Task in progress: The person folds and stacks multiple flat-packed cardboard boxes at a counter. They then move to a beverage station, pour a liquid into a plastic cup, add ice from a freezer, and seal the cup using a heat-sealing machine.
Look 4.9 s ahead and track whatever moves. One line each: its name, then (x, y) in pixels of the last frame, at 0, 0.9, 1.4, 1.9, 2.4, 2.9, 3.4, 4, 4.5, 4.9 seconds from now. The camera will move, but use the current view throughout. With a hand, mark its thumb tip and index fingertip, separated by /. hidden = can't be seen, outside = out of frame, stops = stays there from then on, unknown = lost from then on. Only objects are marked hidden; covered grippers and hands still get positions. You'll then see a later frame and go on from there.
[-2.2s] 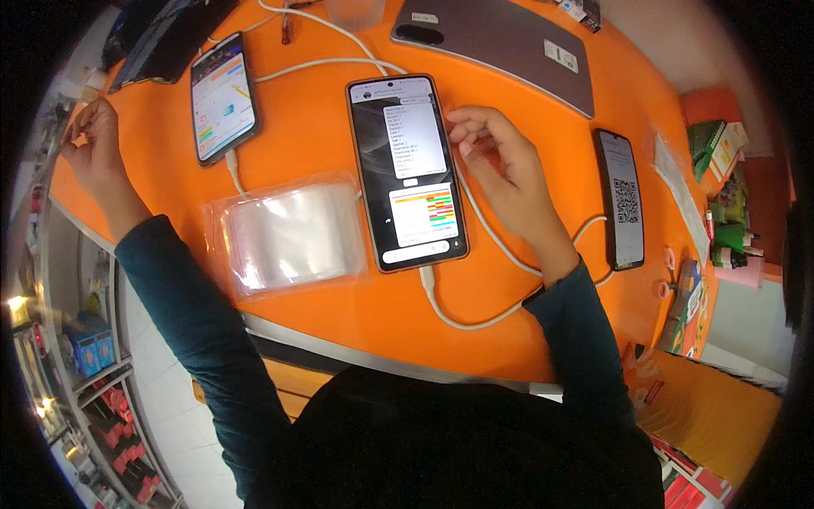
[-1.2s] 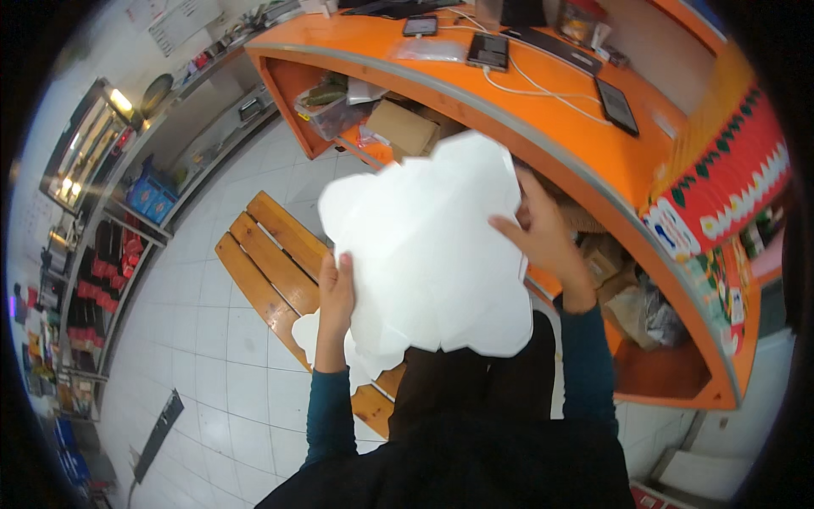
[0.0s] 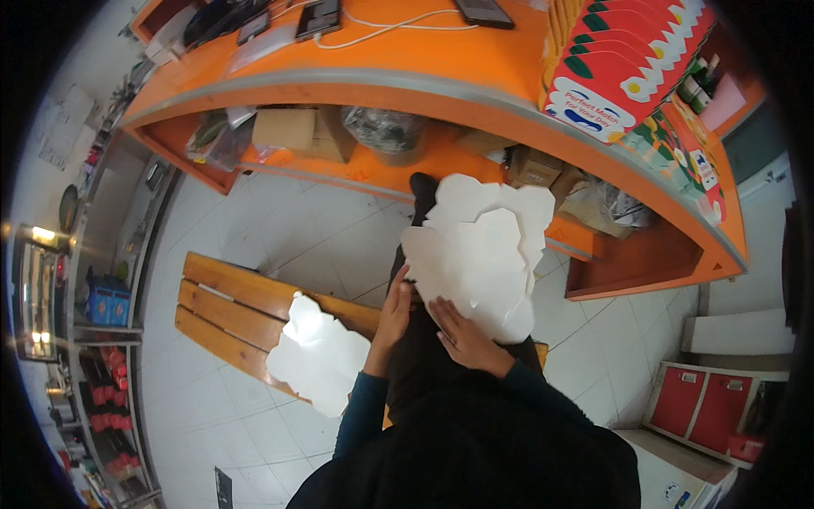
stack of flat white box blanks: (493, 235) (457, 315) (422, 304) stops
colorful printed cardboard box: (468, 267) (496, 250) (524, 315) (503, 276) (517, 323) (511, 346) (524, 323) (526, 316) (508, 295) (489, 298)
left hand: (407, 286)/(407, 271) (415, 354)/(395, 328) (504, 294)/(479, 233) (481, 279)/(502, 264) (499, 313)/(498, 277) (488, 328)/(503, 308) (487, 314)/(493, 304) (486, 316)/(470, 266) (508, 321)/(507, 279) (513, 347)/(507, 312)
right hand: (439, 333)/(431, 304) (530, 310)/(504, 278) (581, 280)/(541, 263) (525, 268)/(518, 242) (535, 303)/(530, 274) (547, 301)/(546, 255) (532, 302)/(529, 255) (532, 305)/(524, 268) (531, 263)/(530, 227) (517, 258)/(510, 237)

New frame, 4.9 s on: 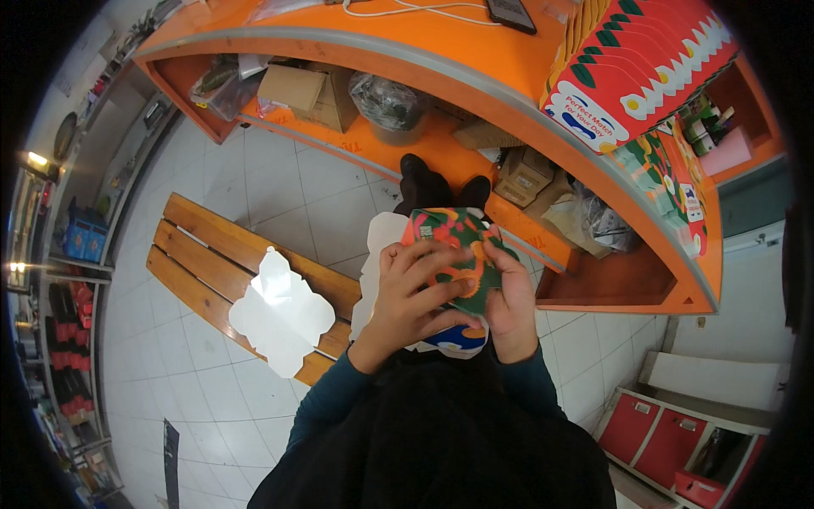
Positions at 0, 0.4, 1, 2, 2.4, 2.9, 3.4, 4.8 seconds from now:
colorful printed cardboard box: (455, 274) (465, 245) (506, 253) (469, 251) (478, 244) (486, 235) (503, 233) (501, 270)
left hand: (472, 325)/(471, 287) (457, 304)/(438, 280) (329, 338)/(315, 317) (422, 306)/(432, 263) (455, 309)/(445, 283) (454, 267)/(438, 265) (468, 308)/(455, 273) (460, 274)/(442, 235)
right hand: (489, 241)/(485, 221) (469, 270)/(479, 232) (573, 276)/(572, 254) (497, 267)/(500, 237) (482, 265)/(480, 238) (483, 264)/(481, 242) (518, 257)/(520, 224) (486, 303)/(476, 282)

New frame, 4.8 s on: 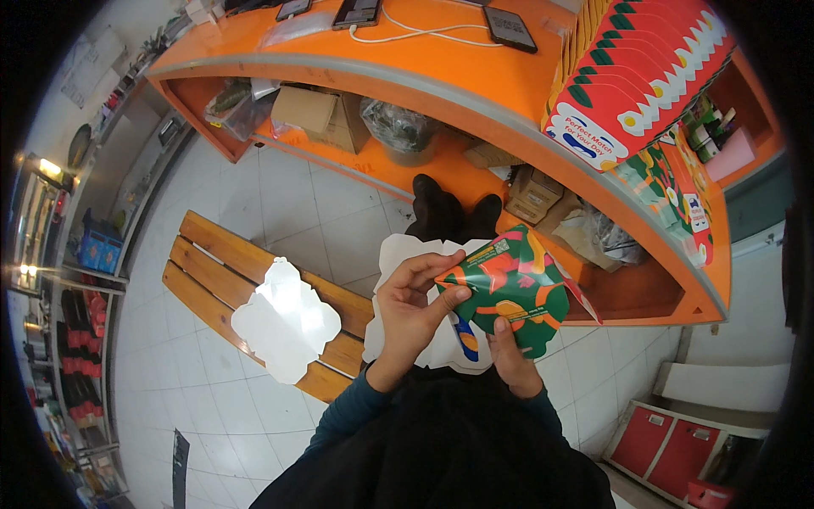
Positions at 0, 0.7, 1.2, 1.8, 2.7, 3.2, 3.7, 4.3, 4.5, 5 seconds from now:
colorful printed cardboard box: (506, 290) (504, 318) (511, 319) (502, 280) (500, 271) (500, 291) (509, 313) (504, 317) (506, 323) (531, 314)
left hand: (466, 295)/(448, 258) (466, 298)/(468, 267) (458, 297)/(467, 272) (443, 275)/(457, 244) (449, 279)/(441, 252) (461, 289)/(442, 246) (449, 314)/(454, 292) (448, 330)/(448, 312) (452, 335)/(454, 320) (449, 312)/(474, 284)
right hand: (493, 322)/(483, 301) (464, 346)/(459, 329) (470, 344)/(464, 328) (496, 304)/(488, 271) (529, 357)/(486, 261) (576, 281)/(515, 243) (520, 329)/(494, 286) (489, 345)/(482, 326) (494, 349)/(487, 331) (494, 351)/(494, 333)

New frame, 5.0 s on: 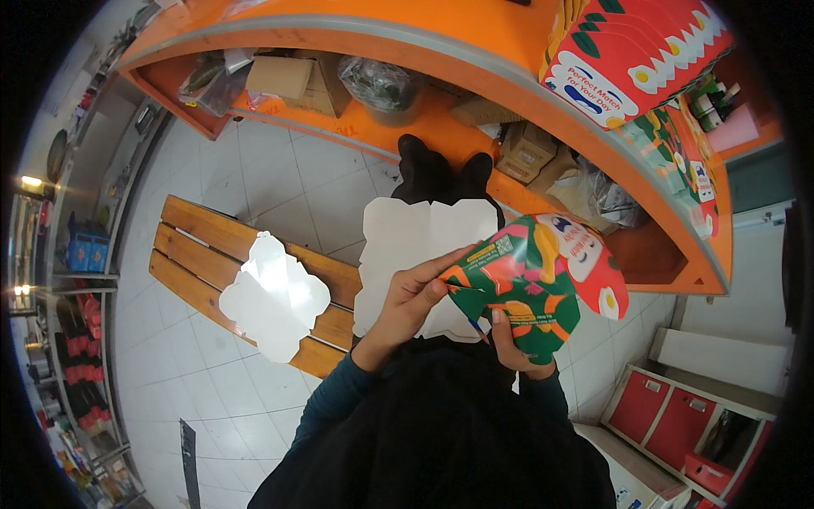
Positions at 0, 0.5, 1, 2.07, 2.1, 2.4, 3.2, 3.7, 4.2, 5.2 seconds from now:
colorful printed cardboard box: (532, 282) (560, 316) (533, 299) (510, 301) (509, 298) (528, 282) (535, 276) (519, 266) (506, 248) (487, 234)
left hand: (442, 283)/(468, 251) (471, 328)/(490, 289) (465, 335)/(486, 285) (471, 326)/(480, 299) (471, 323)/(479, 298) (469, 313)/(474, 293) (462, 294)/(459, 249) (477, 283)/(459, 232) (456, 254)/(448, 216) (467, 332)/(494, 268)
right hand: (492, 322)/(492, 302) (512, 343)/(521, 326) (520, 338)/(517, 314) (544, 301)/(537, 260) (541, 299)/(535, 260) (518, 305)/(517, 275) (497, 319)/(497, 299) (482, 308)/(478, 289) (487, 269)/(479, 244) (496, 233)/(489, 204)

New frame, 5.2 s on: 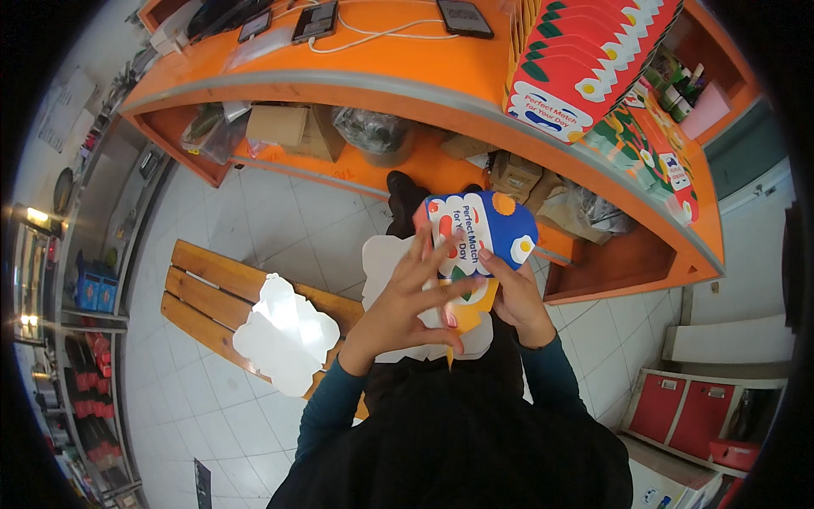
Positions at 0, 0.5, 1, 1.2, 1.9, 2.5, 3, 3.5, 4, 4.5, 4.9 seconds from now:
colorful printed cardboard box: (473, 255) (465, 258) (466, 294) (469, 290) (477, 286) (467, 231) (467, 230) (464, 233) (420, 217) (454, 233) outside
left hand: (464, 344)/(481, 282) (455, 312)/(462, 290) (418, 279)/(416, 273) (419, 267)/(426, 263) (430, 284)/(426, 238) (460, 301)/(466, 282) (446, 262)/(434, 266) (441, 257)/(416, 217) (376, 243)/(378, 202) (434, 286)/(384, 180) outside
right hand: (482, 253)/(474, 228) (472, 273)/(457, 248) (534, 321)/(469, 263) (461, 319)/(460, 262) (485, 286)/(471, 255) (484, 238)/(474, 215) (487, 250)/(481, 222) (483, 247)/(453, 225) (510, 274)/(599, 183) (454, 297)/(506, 184) (617, 165)/(701, 108)

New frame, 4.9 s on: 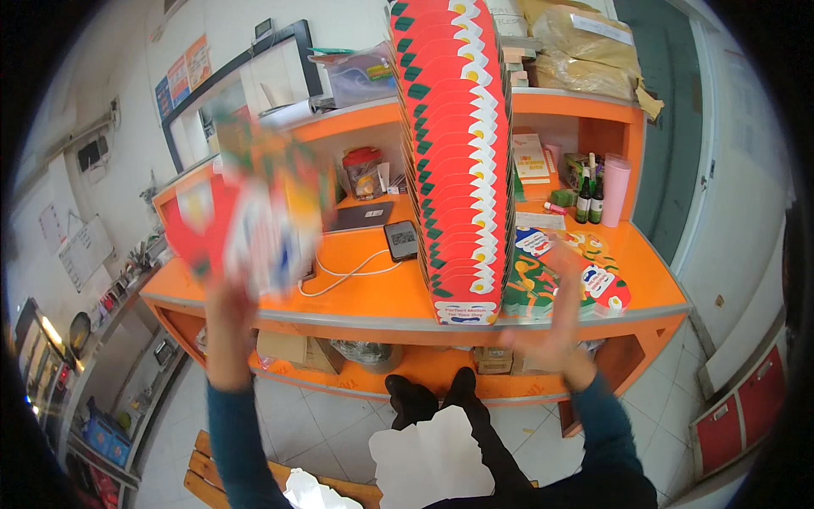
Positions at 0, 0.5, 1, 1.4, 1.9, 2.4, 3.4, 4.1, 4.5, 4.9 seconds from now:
colorful printed cardboard box: (252, 210) outside hidden hidden hidden hidden hidden hidden hidden hidden
colorful printed flat box blank: hidden hidden hidden hidden hidden hidden hidden (432, 464) (437, 464) (435, 432)
left hand: (231, 261)/(235, 225) outside outside outside outside outside (358, 433)/(347, 412) (377, 473)/(375, 467) (386, 473)/(384, 467) (392, 458)/(360, 429)
right hand: (501, 337)/(552, 246) outside outside outside outside outside unknown

